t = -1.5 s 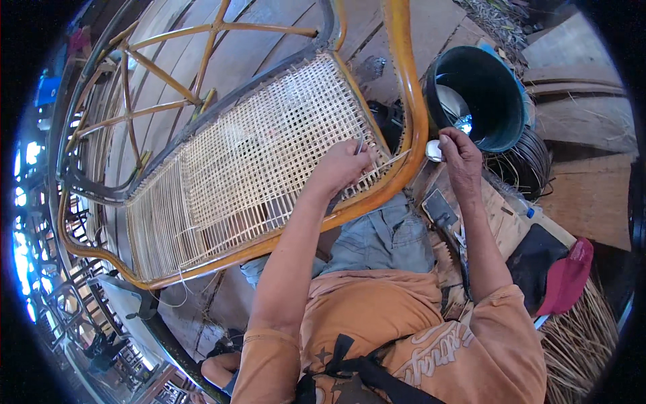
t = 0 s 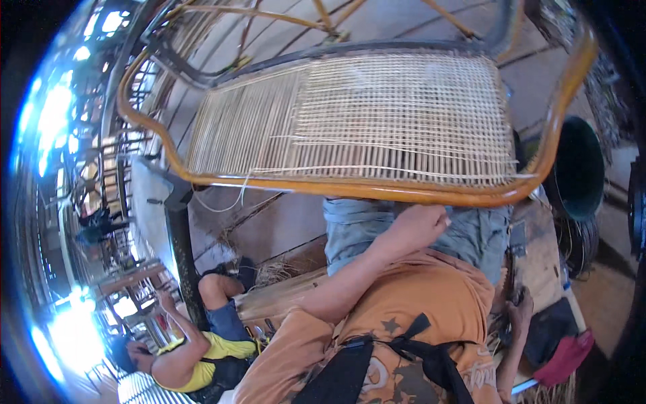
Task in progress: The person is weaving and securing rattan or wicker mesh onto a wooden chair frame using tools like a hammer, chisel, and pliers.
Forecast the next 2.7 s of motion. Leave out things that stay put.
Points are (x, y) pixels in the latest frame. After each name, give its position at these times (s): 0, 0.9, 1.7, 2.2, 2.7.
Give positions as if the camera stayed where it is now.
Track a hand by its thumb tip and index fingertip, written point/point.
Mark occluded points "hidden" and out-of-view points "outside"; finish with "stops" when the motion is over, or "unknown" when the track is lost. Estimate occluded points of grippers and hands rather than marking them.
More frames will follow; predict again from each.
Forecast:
pliers with dark looped handles: (516, 293) (458, 241) (449, 183) (448, 101) (453, 92)
thin metal weaving tool: hidden (394, 219) (382, 115) (370, 60) (399, 65)
left hand: (447, 221)/(437, 221) (396, 220)/(390, 216) (377, 187)/(376, 196) (384, 58)/(382, 63) (437, 49)/(438, 49)
right hand: (507, 306)/(521, 288) (447, 240)/(453, 252) (436, 182)/(439, 194) (442, 68)/(434, 90) (455, 62)/(446, 78)

